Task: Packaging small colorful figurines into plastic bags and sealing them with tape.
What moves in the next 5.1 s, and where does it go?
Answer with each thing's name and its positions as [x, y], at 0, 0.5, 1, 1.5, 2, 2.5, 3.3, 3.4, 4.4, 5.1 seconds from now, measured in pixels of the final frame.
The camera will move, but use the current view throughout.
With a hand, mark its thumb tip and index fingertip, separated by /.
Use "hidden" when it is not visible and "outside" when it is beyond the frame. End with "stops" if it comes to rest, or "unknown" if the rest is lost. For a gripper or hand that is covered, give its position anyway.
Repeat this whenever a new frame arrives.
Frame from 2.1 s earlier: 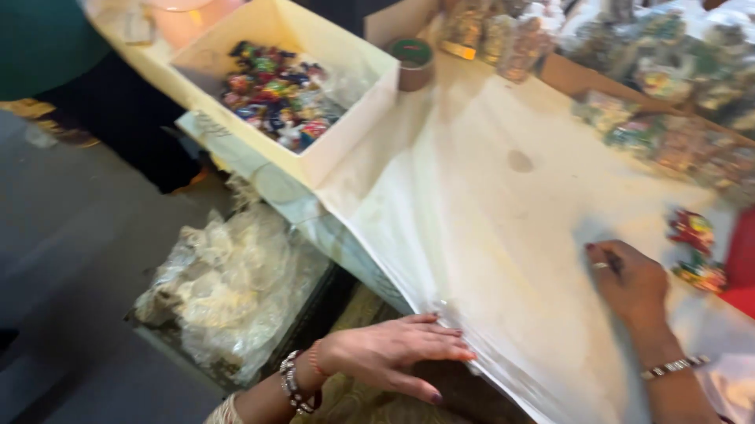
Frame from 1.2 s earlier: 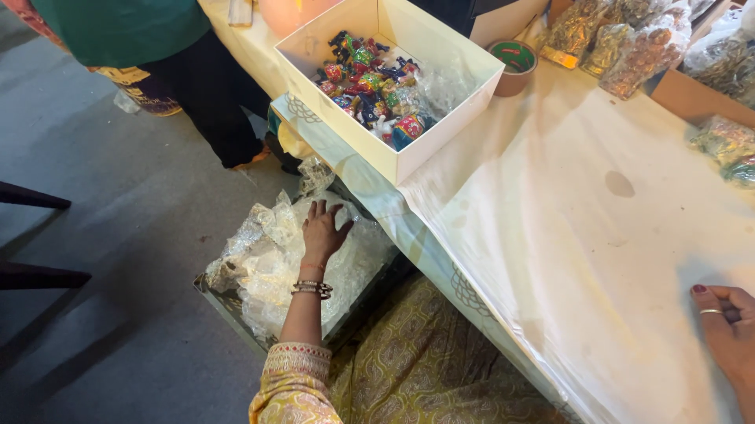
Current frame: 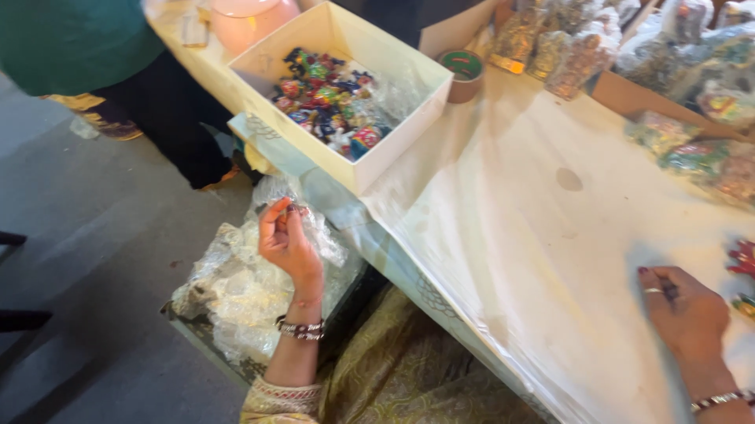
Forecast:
clear bubble wrap piece: [302, 219] [748, 230] outside outside outside [741, 275] [754, 297] [754, 298] [753, 288] outside
left hand: [292, 211]/[284, 200] [665, 216]/[685, 214] [638, 248]/[665, 234] [649, 264]/[665, 243] [636, 237]/[633, 237] [647, 254]/[647, 251] [653, 270]/[671, 260] [652, 274]/[657, 267] [639, 260]/[654, 255] [648, 280]/[651, 265]
right hand: [645, 276]/[650, 278] [667, 294]/[668, 293] [670, 274]/[692, 258] [678, 283]/[675, 282] [718, 284]/[729, 280] [671, 286]/[676, 280] [651, 286]/[657, 279] [655, 287]/[662, 280] [659, 285]/[664, 277] [661, 287]/[674, 277]

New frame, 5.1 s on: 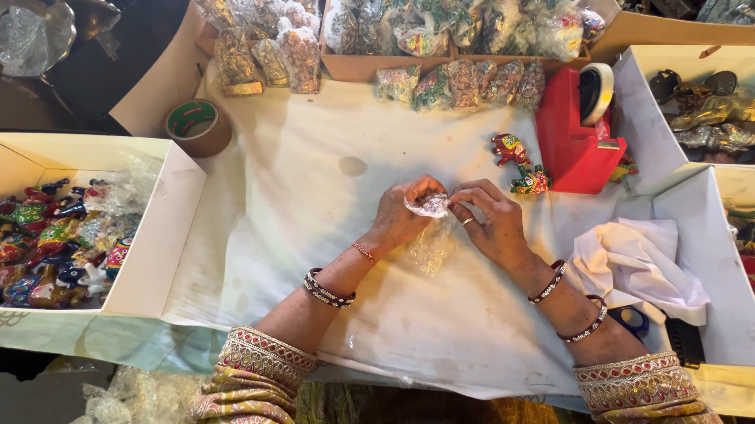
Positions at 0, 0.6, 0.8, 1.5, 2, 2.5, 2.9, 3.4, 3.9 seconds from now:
clear bubble wrap piece: [431, 226] [429, 225] [431, 220] [438, 197] [429, 195] [440, 198] [437, 193] [435, 193] [431, 195]
left hand: [445, 207]/[440, 194] [442, 204]/[437, 194] [434, 199]/[433, 188] [439, 197]/[434, 203] [442, 204]/[442, 197] [446, 201]/[440, 206] [445, 198]/[432, 177] [441, 200]/[442, 198] [442, 197]/[437, 199]
right hand: [453, 207]/[454, 195] [452, 208]/[455, 200] [455, 206]/[459, 197] [485, 180]/[490, 172] [460, 197]/[459, 198] [474, 184]/[468, 190] [461, 202]/[455, 201] [483, 186]/[482, 181] [503, 167]/[492, 164]

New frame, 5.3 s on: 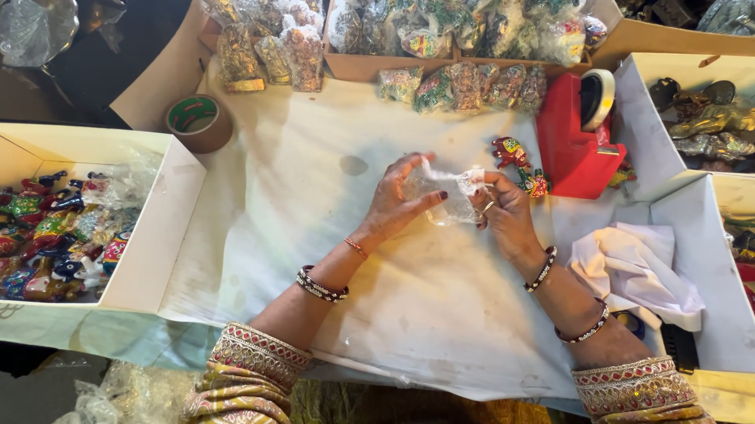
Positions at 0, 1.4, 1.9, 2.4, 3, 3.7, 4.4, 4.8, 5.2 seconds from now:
clear bubble wrap piece: [449, 193] [445, 206] [456, 206] [458, 207] [442, 213] [375, 118] [421, 194] [415, 203] [424, 198]
left hand: [443, 197]/[420, 147] [413, 165]/[412, 147] [448, 210]/[451, 186] [448, 208]/[448, 200] [436, 186]/[435, 188] [387, 149]/[382, 144] [419, 196]/[407, 202] [420, 185]/[426, 170] [411, 203]/[413, 173]
right hand: [474, 190]/[471, 185] [467, 205]/[463, 197] [470, 197]/[466, 198] [475, 191]/[471, 193] [467, 196]/[460, 186] [475, 188]/[476, 183] [448, 224]/[448, 207] [446, 236]/[435, 218] [449, 219]/[453, 214]

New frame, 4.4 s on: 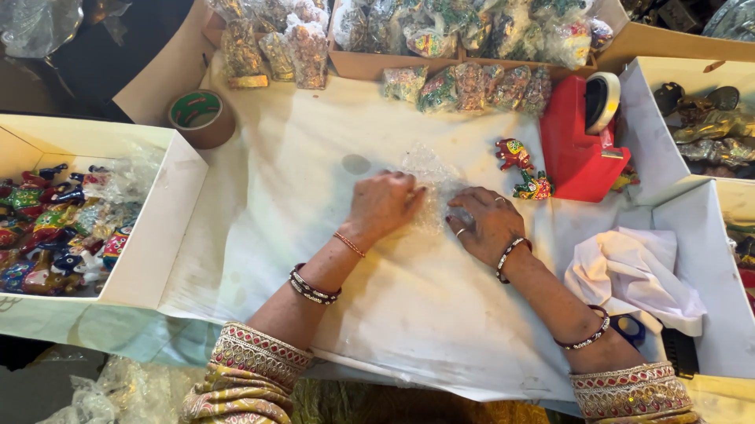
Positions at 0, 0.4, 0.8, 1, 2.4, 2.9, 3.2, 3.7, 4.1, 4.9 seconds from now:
clear bubble wrap piece: [427, 192] [421, 200] [430, 196] [428, 194] [448, 196] [438, 190] [438, 190] [433, 185] [437, 185] [448, 188]
green painted elephant figurine: [533, 187] [533, 187] [533, 187] [533, 187] [522, 173] [447, 202] [446, 207] [455, 192] [446, 203] [451, 208]
left hand: [425, 193]/[413, 199] [428, 183]/[434, 168] [417, 201]/[419, 170] [417, 202]/[407, 164] [433, 218]/[429, 199] [430, 204]/[435, 201] [434, 205]/[430, 194] [454, 249]/[450, 242] [459, 256]/[459, 251] [449, 202]/[438, 198]
right hand: [454, 222]/[454, 205] [452, 234]/[441, 216] [455, 218]/[459, 213] [457, 222]/[459, 210] [520, 191]/[530, 159] [456, 215]/[457, 187] [460, 225]/[448, 192] [461, 208]/[461, 184] [461, 215]/[455, 189] [461, 209]/[458, 197]

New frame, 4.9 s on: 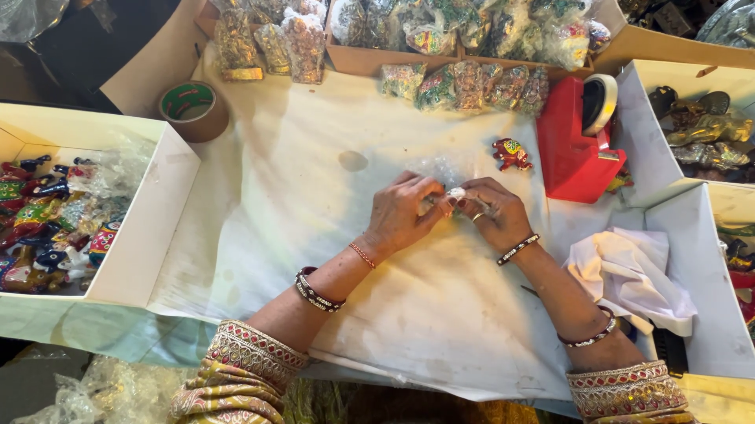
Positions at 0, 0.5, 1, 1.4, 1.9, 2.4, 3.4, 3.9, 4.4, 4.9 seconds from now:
clear bubble wrap piece: [446, 186] [447, 192] [448, 193] [440, 197] [443, 204] [462, 204] [458, 211] [462, 210] [458, 211] [446, 221]
green painted elephant figurine: [449, 206] [446, 218] [440, 219] [437, 217] [439, 219] [454, 219] [456, 220] [452, 219] [453, 218] [445, 226]
left hand: [448, 200]/[437, 196] [449, 215]/[439, 207] [443, 209]/[438, 188] [417, 188]/[398, 164] [437, 197]/[436, 170] [452, 219]/[458, 186] [451, 224]/[466, 176] [450, 222]/[457, 216] [454, 220]/[454, 208] [437, 223]/[444, 196]
right hand: [459, 208]/[456, 195] [464, 203]/[463, 200] [456, 213]/[455, 206] [455, 217]/[450, 209] [455, 219]/[449, 209] [461, 216]/[480, 164] [471, 213]/[468, 204] [491, 192]/[489, 185] [468, 203]/[468, 204] [456, 212]/[457, 201]

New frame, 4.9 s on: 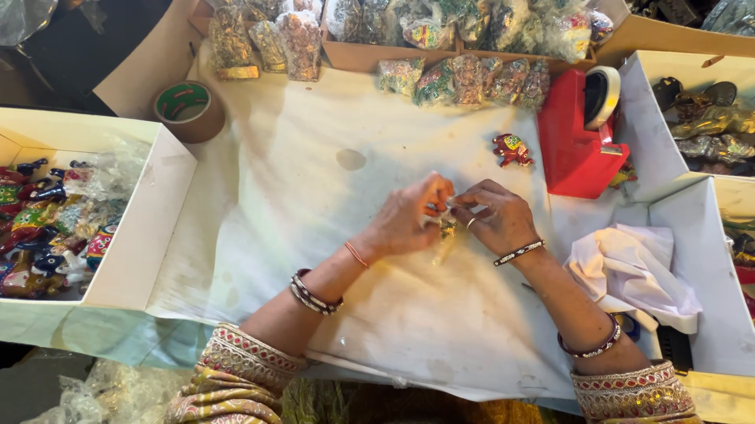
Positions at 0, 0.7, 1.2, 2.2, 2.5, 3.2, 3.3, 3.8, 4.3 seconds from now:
clear bubble wrap piece: [446, 219] [452, 211] [448, 221] [445, 219] [446, 222] [442, 197] stops
green painted elephant figurine: [445, 225] [446, 226] [446, 227] [448, 227] [447, 227] [442, 203] stops
left hand: [436, 222]/[444, 195] [453, 237]/[453, 222] [450, 215]/[447, 206] [441, 217]/[441, 186] [443, 219]/[443, 204] [440, 206]/[447, 185] [441, 203]/[446, 183] [449, 211]/[442, 184] [444, 207]/[446, 192]
right hand: [457, 210]/[457, 199] [462, 211]/[459, 200] [459, 223]/[450, 207] [456, 226]/[448, 210] [464, 219]/[449, 210] [459, 211]/[455, 200] [468, 210]/[462, 195] [463, 207]/[453, 190] [457, 205]/[456, 189]

